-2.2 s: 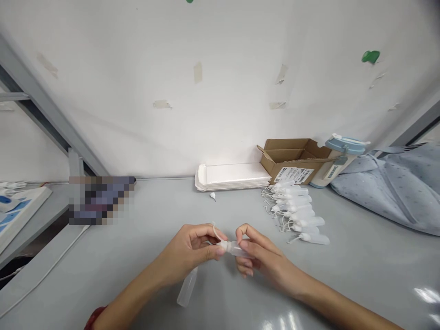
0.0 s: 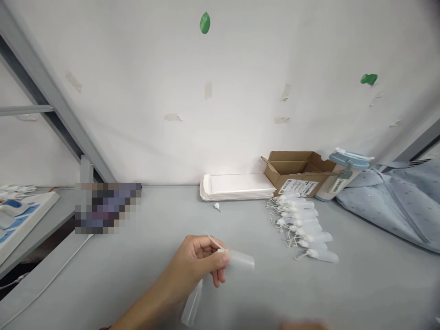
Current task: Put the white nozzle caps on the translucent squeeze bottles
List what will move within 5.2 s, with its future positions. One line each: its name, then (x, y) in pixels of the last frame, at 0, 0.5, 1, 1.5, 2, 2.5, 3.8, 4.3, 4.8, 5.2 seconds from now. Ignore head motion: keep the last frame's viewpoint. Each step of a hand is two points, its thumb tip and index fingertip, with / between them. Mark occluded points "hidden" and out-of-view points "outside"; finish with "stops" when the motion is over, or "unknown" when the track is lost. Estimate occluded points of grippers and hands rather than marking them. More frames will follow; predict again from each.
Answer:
translucent squeeze bottle: (239, 260) (242, 263) (247, 262) (249, 264) (249, 263) (252, 263) (257, 259) (302, 211) (312, 221) (312, 221)
white nozzle cap: (221, 253) (228, 258) (234, 259) (236, 262) (237, 261) (237, 262) (244, 260) (291, 209) hidden hidden
white nozzle cap: (217, 205) (217, 205) (217, 205) (217, 205) (217, 205) (217, 205) (217, 205) (217, 205) (211, 214) (206, 222)
left hand: (233, 256)/(230, 264) (236, 262)/(236, 266) (232, 252)/(230, 281) (235, 258)/(236, 277) (240, 264)/(237, 283) (239, 266)/(237, 283) (248, 260)/(240, 284) (209, 210)/(220, 207) unknown

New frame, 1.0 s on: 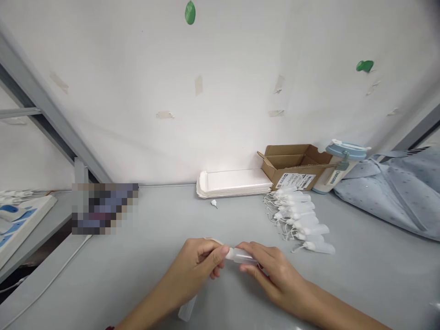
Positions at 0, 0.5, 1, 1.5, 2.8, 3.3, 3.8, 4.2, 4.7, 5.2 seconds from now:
translucent squeeze bottle: (243, 256) (244, 258) (245, 257) (247, 257) (252, 253) (298, 204) (309, 213) (309, 213) hidden hidden
white nozzle cap: (229, 253) (231, 256) (232, 255) (232, 256) (239, 254) (287, 202) hidden hidden hidden hidden
white nozzle cap: (214, 203) (214, 203) (214, 203) (214, 203) (214, 203) (214, 203) (208, 211) (203, 219) (207, 230) (206, 227)
left hand: (227, 246)/(225, 274) (230, 252)/(232, 271) (235, 258)/(233, 277) (234, 260)/(233, 276) (243, 254)/(236, 278) (205, 206)/(217, 203) unknown
right hand: (243, 266)/(234, 258) (245, 264)/(235, 261) (248, 254)/(241, 261) (248, 254)/(243, 266) (258, 256)/(250, 252) (305, 202)/(296, 200) (315, 217)/(307, 213) (315, 215)/(307, 211) (270, 247)/(261, 235) outside/(189, 299)

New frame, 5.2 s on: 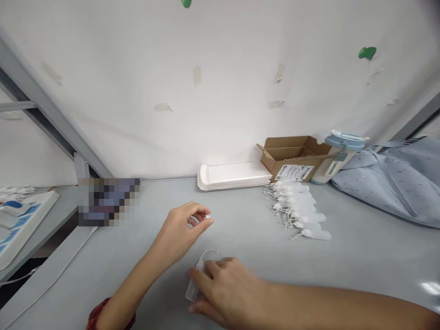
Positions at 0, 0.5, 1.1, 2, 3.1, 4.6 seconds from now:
translucent squeeze bottle: (195, 283) (230, 249) (232, 245) (238, 240) (240, 238) (243, 240)
white nozzle cap: (208, 216) (215, 226) (227, 228) (228, 235) (231, 234) (235, 235)
left hand: (212, 217)/(212, 216) (220, 227)/(219, 226) (227, 227)/(225, 229) (230, 230)/(225, 232) (231, 235)/(234, 233) (232, 229)/(231, 250)
right hand: (190, 318)/(195, 282) (231, 267)/(222, 260) (237, 258)/(227, 257) (251, 248)/(233, 250) (249, 244)/(236, 251) (250, 243)/(239, 249)

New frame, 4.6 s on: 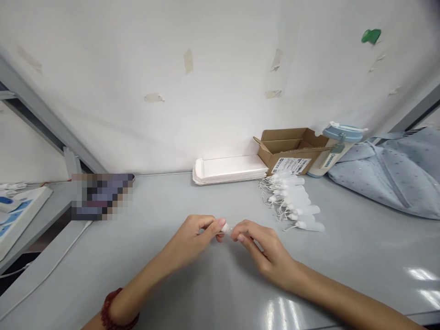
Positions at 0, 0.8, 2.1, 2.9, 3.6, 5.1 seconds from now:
translucent squeeze bottle: (235, 233) (240, 228) (240, 225) stops
white nozzle cap: (225, 228) (229, 224) (227, 219) (229, 219) stops
left hand: (224, 222)/(224, 243) (226, 222)/(225, 242) (212, 205)/(216, 212) (217, 210)/(221, 221) (220, 215)/(222, 226) (221, 219)/(221, 228)
right hand: (242, 235)/(232, 242) (242, 222)/(241, 229) (241, 226)/(234, 223) (242, 223)/(235, 222) (242, 224)/(236, 223) (242, 227)/(234, 223)

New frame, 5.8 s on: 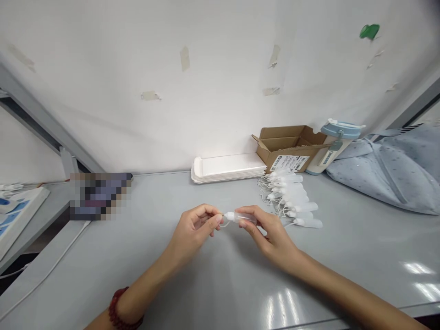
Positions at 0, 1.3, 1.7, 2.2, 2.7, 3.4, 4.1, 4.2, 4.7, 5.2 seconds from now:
translucent squeeze bottle: hidden hidden hidden hidden (298, 193) (272, 190) (245, 205) (244, 206) (244, 211) (244, 212)
translucent squeeze bottle: (242, 217) (211, 191) (211, 191) (211, 191) (204, 188) (205, 187) stops
white nozzle cap: hidden hidden hidden hidden (288, 194) (261, 192) (235, 205) (235, 207) (234, 211) (234, 213)
white nozzle cap: (230, 215) (202, 191) (202, 191) (202, 191) (197, 191) (198, 188) stops
left hand: (222, 218)/(223, 223) (195, 194)/(193, 190) (196, 195)/(193, 192) (196, 201)/(199, 197) (194, 198)/(195, 202) (194, 198)/(198, 194) (225, 215)/(226, 218) (223, 214)/(226, 220) stops
right hand: (242, 221)/(235, 215) (305, 193)/(292, 190) (307, 195)/(291, 193) (304, 194)/(291, 193) (299, 197)/(290, 192) (280, 193)/(277, 187) (256, 208)/(253, 205) (256, 209)/(253, 206) (255, 212)/(251, 210) (256, 215)/(251, 212)

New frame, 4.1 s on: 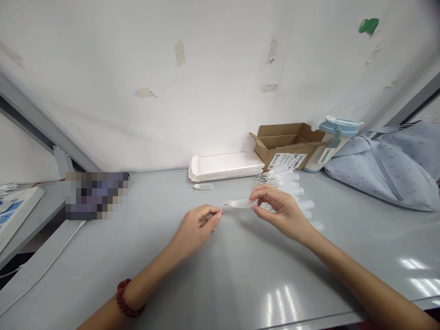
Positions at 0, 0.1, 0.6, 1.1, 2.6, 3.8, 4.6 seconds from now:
translucent squeeze bottle: (242, 204) (241, 204) (241, 209) (240, 211) (241, 220) (208, 190) (204, 189)
white nozzle cap: (232, 204) (232, 205) (231, 210) (231, 212) (229, 219) (198, 191) (196, 192)
left hand: (222, 214)/(224, 217) (220, 212)/(223, 218) (219, 212)/(224, 221) (220, 212)/(225, 220) (222, 219)/(226, 232) (196, 193)/(196, 199) (192, 192)/(191, 198)
right hand: (253, 206)/(250, 203) (253, 207)/(250, 204) (252, 210)/(248, 209) (253, 213)/(248, 210) (243, 223)/(234, 215) (248, 208)/(239, 198) (261, 198)/(250, 199)

